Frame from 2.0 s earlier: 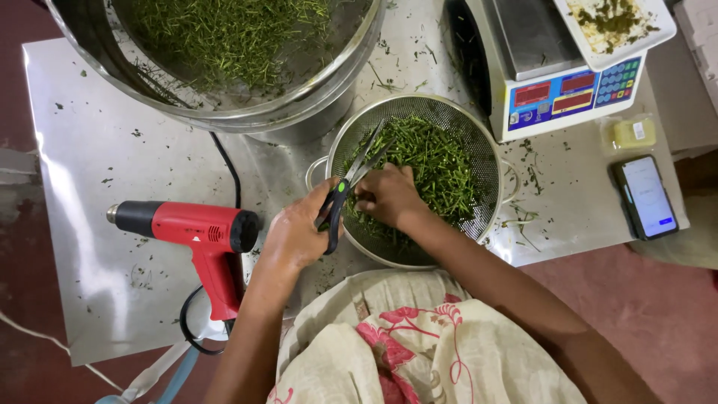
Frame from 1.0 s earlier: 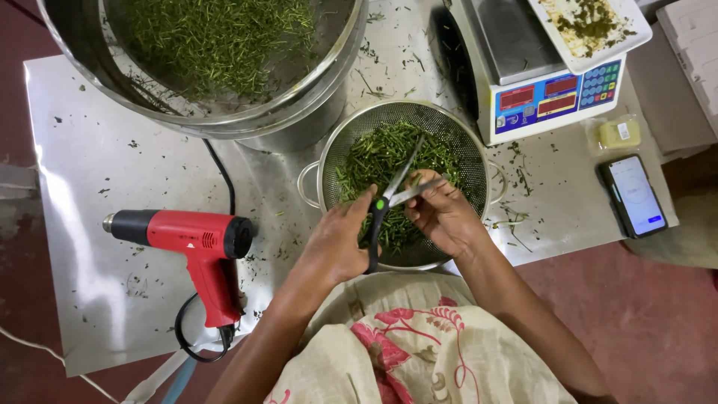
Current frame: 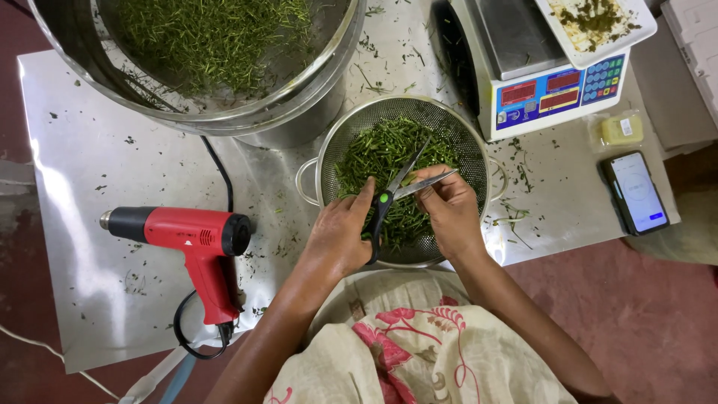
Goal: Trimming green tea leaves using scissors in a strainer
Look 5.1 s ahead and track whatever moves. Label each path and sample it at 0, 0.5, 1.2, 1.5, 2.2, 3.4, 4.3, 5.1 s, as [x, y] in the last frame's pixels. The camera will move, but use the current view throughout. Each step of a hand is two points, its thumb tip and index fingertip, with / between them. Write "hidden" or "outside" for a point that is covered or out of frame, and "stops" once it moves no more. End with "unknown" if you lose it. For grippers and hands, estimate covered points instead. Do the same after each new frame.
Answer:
black-handled scissors with green pivot: [385, 199] [384, 198] [391, 198] [393, 199] [377, 215] [331, 190] [331, 188] [368, 197]
left hand: [374, 239]/[371, 178] [374, 240]/[371, 176] [376, 236]/[382, 180] [376, 236]/[386, 184] [379, 261]/[382, 213] [336, 228]/[334, 190] [336, 230]/[333, 192] [365, 241]/[359, 179]
right hand: [416, 178]/[417, 179] [412, 181]/[411, 179] [416, 181]/[420, 178] [419, 182]/[423, 179] [412, 184]/[414, 176] [383, 212]/[382, 208] [371, 189]/[366, 183] [400, 179]/[398, 168]

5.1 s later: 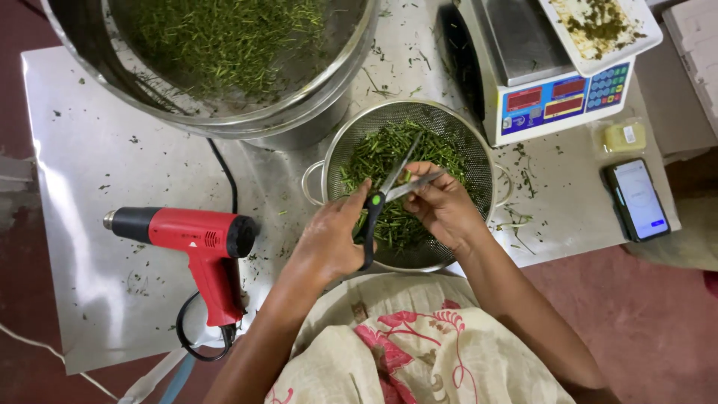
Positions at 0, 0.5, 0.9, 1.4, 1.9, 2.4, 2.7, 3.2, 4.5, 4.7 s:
black-handled scissors with green pivot: [378, 200] [385, 198] [387, 198] [387, 196] [383, 197] [384, 197] [386, 198] [400, 225] stops
small green tea stem piece: [405, 176] [410, 179] [411, 180] [412, 179] [407, 180] [409, 179] [413, 179] [423, 192] [412, 195] [415, 194]
left hand: [375, 244]/[368, 182] [383, 241]/[376, 176] [380, 238]/[378, 175] [377, 236]/[377, 174] [376, 236]/[374, 178] [374, 235]/[377, 180] [373, 231]/[381, 184] [392, 265]/[411, 251] [390, 261]/[403, 251] [391, 263]/[405, 253]
right hand: [409, 181]/[407, 170] [415, 187]/[416, 176] [416, 188]/[418, 180] [418, 185]/[418, 176] [413, 184]/[415, 178] [413, 187]/[414, 179] [417, 185]/[417, 177] [426, 192]/[415, 189] [413, 195]/[405, 195] [415, 196]/[407, 195]

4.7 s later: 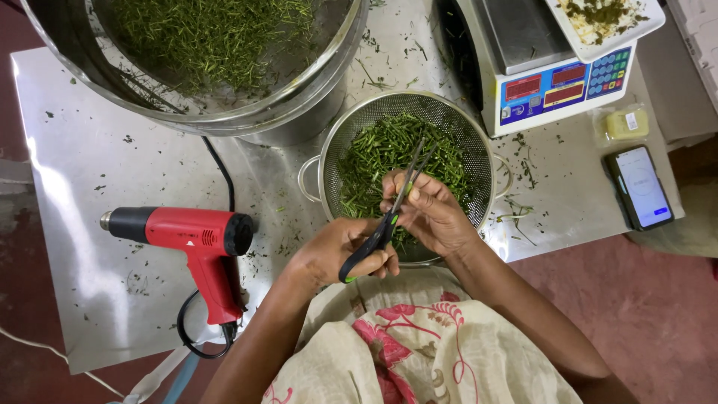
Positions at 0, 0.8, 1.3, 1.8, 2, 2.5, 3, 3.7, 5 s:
black-handled scissors with green pivot: [390, 217] [393, 214] [378, 207] [383, 199] [386, 200] [388, 201] [389, 203] [392, 210] [333, 185]
left hand: [387, 258]/[400, 248] [392, 257]/[404, 239] [378, 248]/[389, 209] [386, 246]/[385, 193] [382, 243]/[378, 175] [382, 239]/[378, 178] [381, 240]/[383, 178] [386, 244]/[393, 200] [345, 226]/[335, 186]
right hand: [410, 190]/[402, 188] [414, 188]/[397, 184] [408, 182]/[401, 178] [411, 180]/[405, 169] [418, 178]/[417, 172] [414, 184]/[417, 178] [414, 183]/[418, 177] [418, 189]/[458, 185] [380, 181]/[375, 171]

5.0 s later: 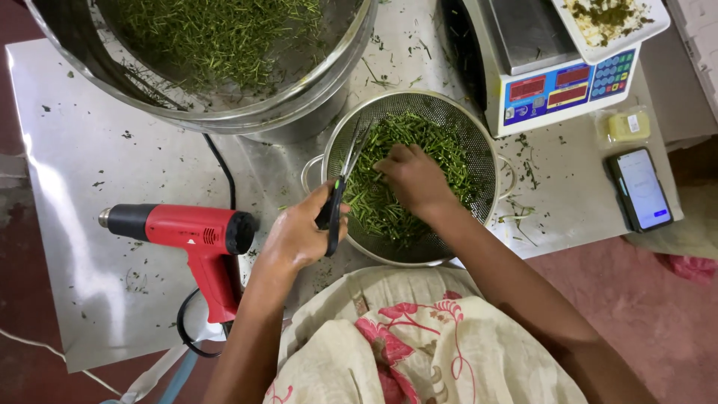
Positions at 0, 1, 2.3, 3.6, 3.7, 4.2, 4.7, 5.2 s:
black-handled scissors with green pivot: [340, 184] [337, 187] [350, 190] [391, 203] [391, 204] [391, 201] [390, 202] [403, 218]
small green tea stem piece: hidden hidden [389, 173] [415, 183] [415, 184] [416, 182] [417, 184] [429, 199]
left hand: [352, 226]/[342, 186] [346, 228]/[338, 188] [360, 232]/[350, 181] [385, 244]/[379, 177] [385, 243]/[379, 177] [380, 239]/[378, 174] [377, 238]/[379, 175] [393, 260]/[399, 195]
right hand: [385, 181]/[380, 171] [397, 200]/[390, 196] [393, 178]/[385, 166] [422, 183]/[417, 183] [421, 180]/[418, 182] [421, 186]/[420, 180] [423, 188]/[421, 181] [430, 209]/[414, 175]

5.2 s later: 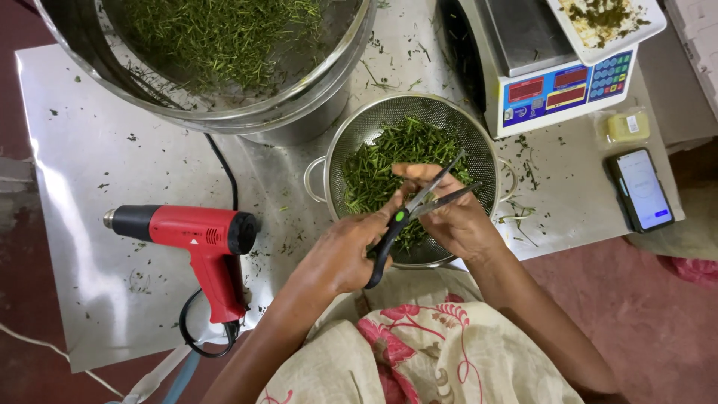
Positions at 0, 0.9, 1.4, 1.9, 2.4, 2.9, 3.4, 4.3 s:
black-handled scissors with green pivot: [402, 217] [406, 226] [403, 227] [346, 223] [334, 221] [341, 216] [364, 221] [387, 222]
small green tea stem piece: hidden hidden hidden hidden hidden [412, 171] [428, 194] [420, 200]
left hand: [391, 258]/[397, 194] [399, 271]/[417, 243] [401, 275]/[422, 239] [357, 262]/[369, 218] [343, 263]/[351, 217] [350, 257]/[357, 213] [369, 262]/[375, 216] [382, 262]/[377, 198]
right hand: [427, 207]/[412, 173] [430, 199]/[421, 203] [431, 193]/[416, 194] [414, 186]/[415, 180] [372, 169]/[371, 164] [418, 169]/[409, 162] [433, 189]/[428, 183] [425, 203]/[422, 192]

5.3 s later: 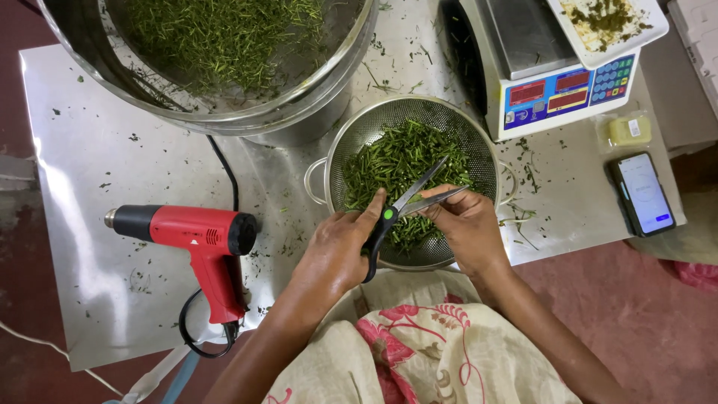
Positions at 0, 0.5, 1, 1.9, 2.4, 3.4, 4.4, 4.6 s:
black-handled scissors with green pivot: [389, 214] [393, 216] [374, 227] [341, 215] [368, 211] [430, 201] stops
small green tea stem piece: hidden hidden hidden hidden [436, 183] [454, 182] [455, 174] [450, 177]
left hand: [374, 247]/[379, 190] [378, 252]/[384, 198] [375, 273]/[371, 218] [347, 253]/[341, 214] [375, 250]/[368, 206] [415, 247]/[415, 180] [416, 237]/[417, 174] [414, 240]/[417, 176]
right hand: [414, 201]/[416, 195] [413, 200]/[417, 203] [415, 210]/[421, 201] [406, 151]/[401, 152] [440, 184]/[436, 173] [459, 190]/[455, 176] [462, 171]/[455, 170] [458, 176]/[453, 173]

